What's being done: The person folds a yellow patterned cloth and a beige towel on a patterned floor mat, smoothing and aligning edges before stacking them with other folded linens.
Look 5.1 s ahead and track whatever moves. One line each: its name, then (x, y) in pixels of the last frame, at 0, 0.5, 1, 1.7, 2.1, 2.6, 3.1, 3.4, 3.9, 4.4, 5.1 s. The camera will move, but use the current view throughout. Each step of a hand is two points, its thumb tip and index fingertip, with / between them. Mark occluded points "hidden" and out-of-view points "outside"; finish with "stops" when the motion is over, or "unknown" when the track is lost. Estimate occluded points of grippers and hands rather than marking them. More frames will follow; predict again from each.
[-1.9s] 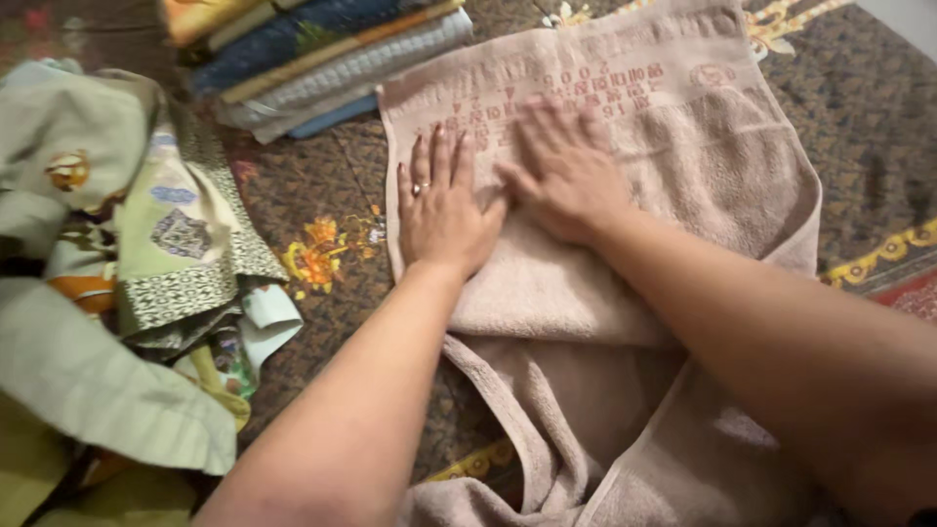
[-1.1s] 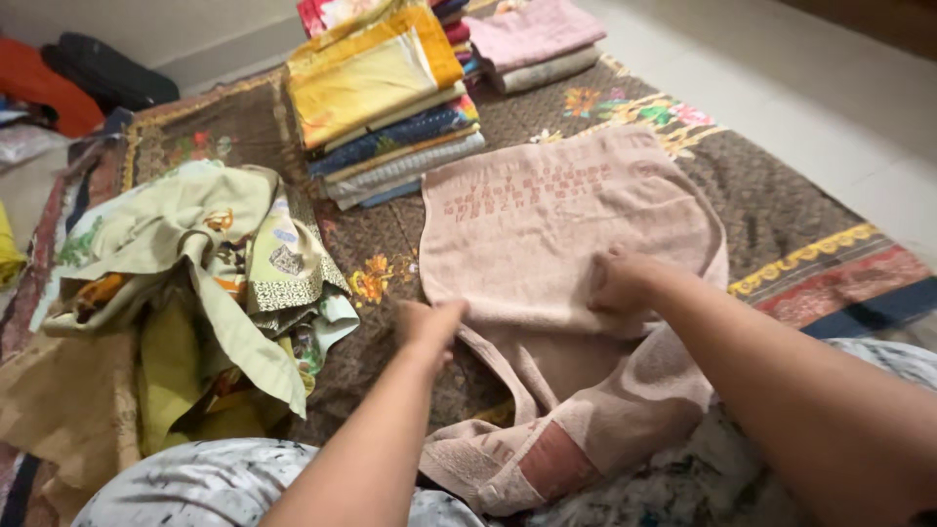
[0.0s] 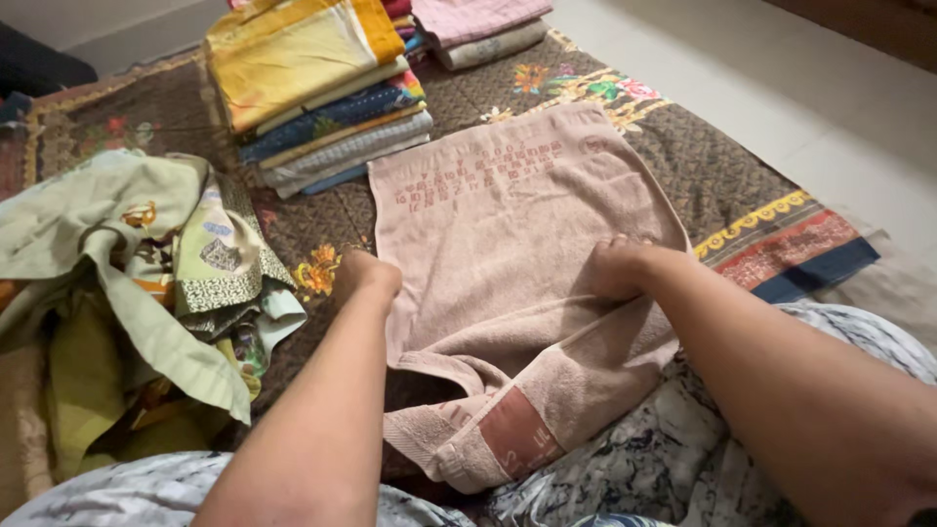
pinkish-beige towel: (527, 285) (527, 282) (536, 282) (527, 265) (528, 275) (521, 273) (525, 287) (521, 278) (537, 262) (549, 252) (533, 241)
left hand: (381, 273)/(367, 267) (396, 238)/(390, 220) (438, 243)/(398, 211) (437, 196)/(392, 171) (448, 232)/(421, 199) (476, 334)/(468, 289) (470, 342)/(468, 302) (425, 262)/(447, 292) (441, 349)/(433, 320) (441, 312)/(434, 323) (333, 209)/(343, 186)
right hand: (592, 286)/(604, 261) (577, 271)/(600, 270) (584, 199)/(614, 166) (560, 159)/(592, 124) (560, 196)/(573, 169) (529, 435)/(518, 400) (558, 230)/(547, 234) (619, 165)/(616, 163) (650, 127)/(654, 120) (699, 101)/(705, 97) (706, 96)/(708, 90)

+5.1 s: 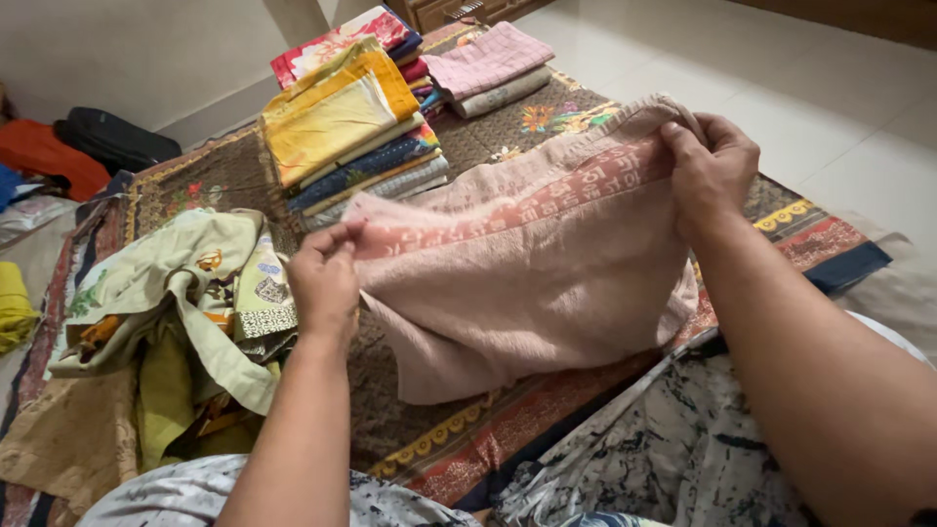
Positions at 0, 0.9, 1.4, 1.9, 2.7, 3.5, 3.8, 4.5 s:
left hand: (352, 245)/(359, 226) (384, 250)/(388, 223) (388, 224)/(392, 203) (405, 237)/(390, 221) (417, 304)/(403, 302) (413, 359)/(411, 378) (408, 362)/(407, 365) (415, 351)/(417, 351)
right hand: (673, 125)/(676, 120) (625, 148)/(636, 137) (600, 153)/(607, 156) (599, 158)/(607, 172) (652, 246)/(659, 253) (692, 275)/(688, 272) (697, 259)/(712, 275) (694, 258)/(696, 253)

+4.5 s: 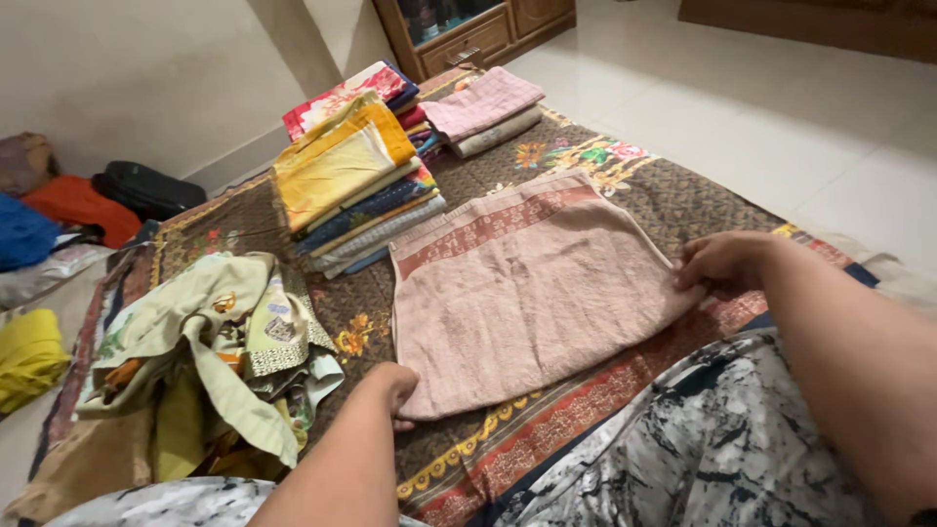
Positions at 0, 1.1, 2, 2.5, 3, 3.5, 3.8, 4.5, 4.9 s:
pinkish-beige towel: (530, 296) (546, 309) (531, 298) stops
left hand: (417, 387)/(420, 387) (414, 326)/(380, 311) (514, 363)/(456, 301) (515, 353)/(461, 299) (514, 351)/(459, 300) (541, 267)/(523, 246) (444, 270)/(413, 253) (460, 252)/(438, 235) (443, 257)/(417, 240)
right hand: (677, 287)/(679, 281) (690, 292)/(692, 294) (552, 253)/(579, 215) (516, 260)/(543, 218) (550, 248)/(583, 210) (550, 245)/(581, 207) (549, 247)/(578, 210) (555, 245)/(583, 207) (493, 236)/(520, 207)

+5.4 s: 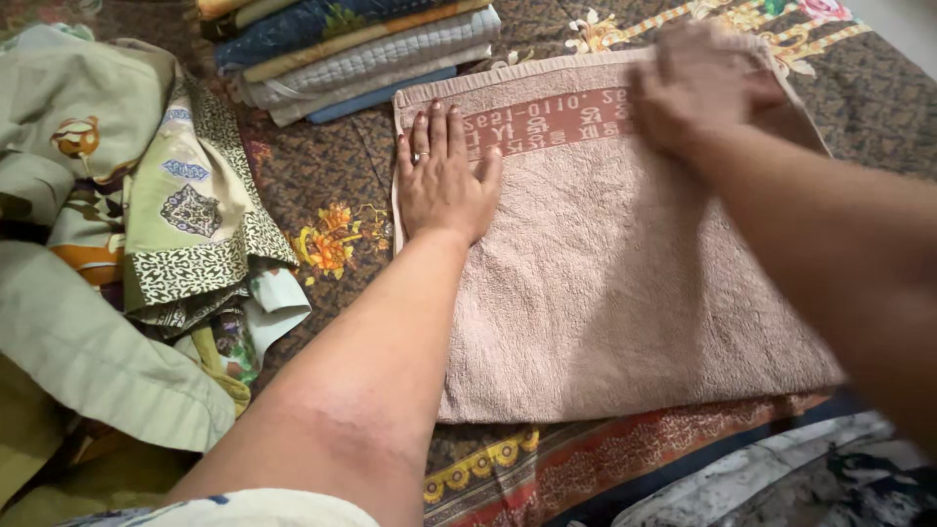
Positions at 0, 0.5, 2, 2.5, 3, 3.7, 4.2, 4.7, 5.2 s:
pinkish-beige towel: (608, 242) (608, 242) (608, 242) (608, 242) (608, 242) (608, 242) (611, 256) (625, 264) (629, 263)
left hand: (492, 148)/(449, 105) (502, 141)/(454, 100) (529, 147)/(480, 99) (531, 222)/(493, 173) (536, 279)/(506, 223) (530, 325)/(471, 263) (471, 325)/(421, 274) (447, 335)/(382, 293) (421, 324)/(397, 292)
right hand: (634, 62)/(668, 24) (557, 118)/(557, 61) (730, 182)/(795, 139) (717, 187)/(778, 144) (646, 207)/(697, 171) (768, 273)/(852, 259) (796, 268)/(806, 264) (812, 276)/(822, 283) (863, 284)/(863, 289)

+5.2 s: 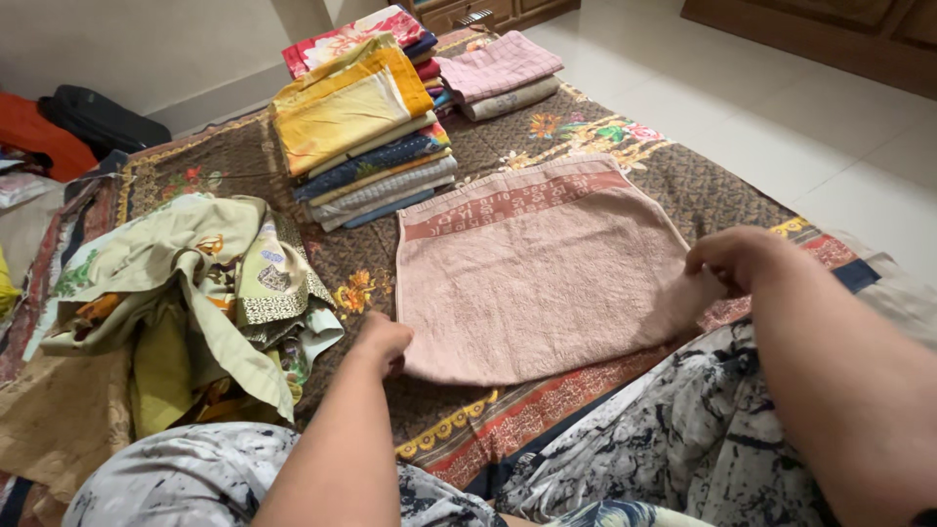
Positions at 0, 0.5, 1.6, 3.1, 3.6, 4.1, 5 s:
pinkish-beige towel: (545, 275) (546, 259) (535, 236) (537, 233) (530, 225) stops
left hand: (411, 334)/(394, 320) (411, 316)/(421, 310) (391, 224)/(398, 225) (511, 269)/(461, 230) (510, 277)/(466, 230) stops
right hand: (691, 264)/(698, 270) (700, 226)/(700, 233) (645, 161)/(652, 164) (655, 219)/(664, 224) (505, 217)/(522, 194) (563, 212)/(592, 184) (465, 234)/(466, 204)

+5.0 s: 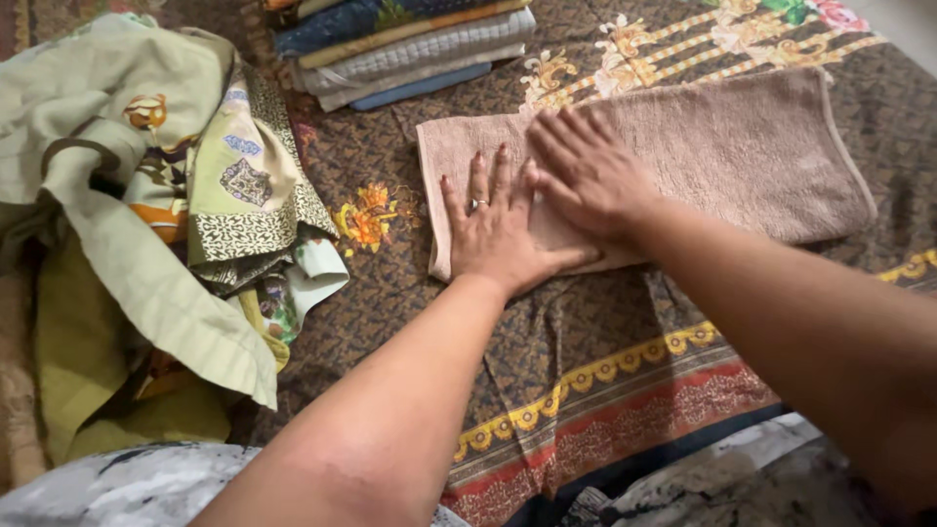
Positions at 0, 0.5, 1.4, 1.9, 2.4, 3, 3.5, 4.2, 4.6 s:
left hand: (592, 259)/(533, 155) (592, 256)/(527, 153) (599, 257)/(527, 157) (609, 219)/(534, 154) (656, 155)/(610, 108) (654, 179)/(594, 117) (487, 208)/(421, 162) stops
right hand: (535, 171)/(541, 117) (527, 183)/(543, 111) (615, 228)/(615, 155) (684, 160)/(714, 89) (721, 141)/(745, 84) (719, 143)/(749, 85) (713, 143)/(739, 84) (522, 208)/(544, 150) (744, 164)/(805, 118)

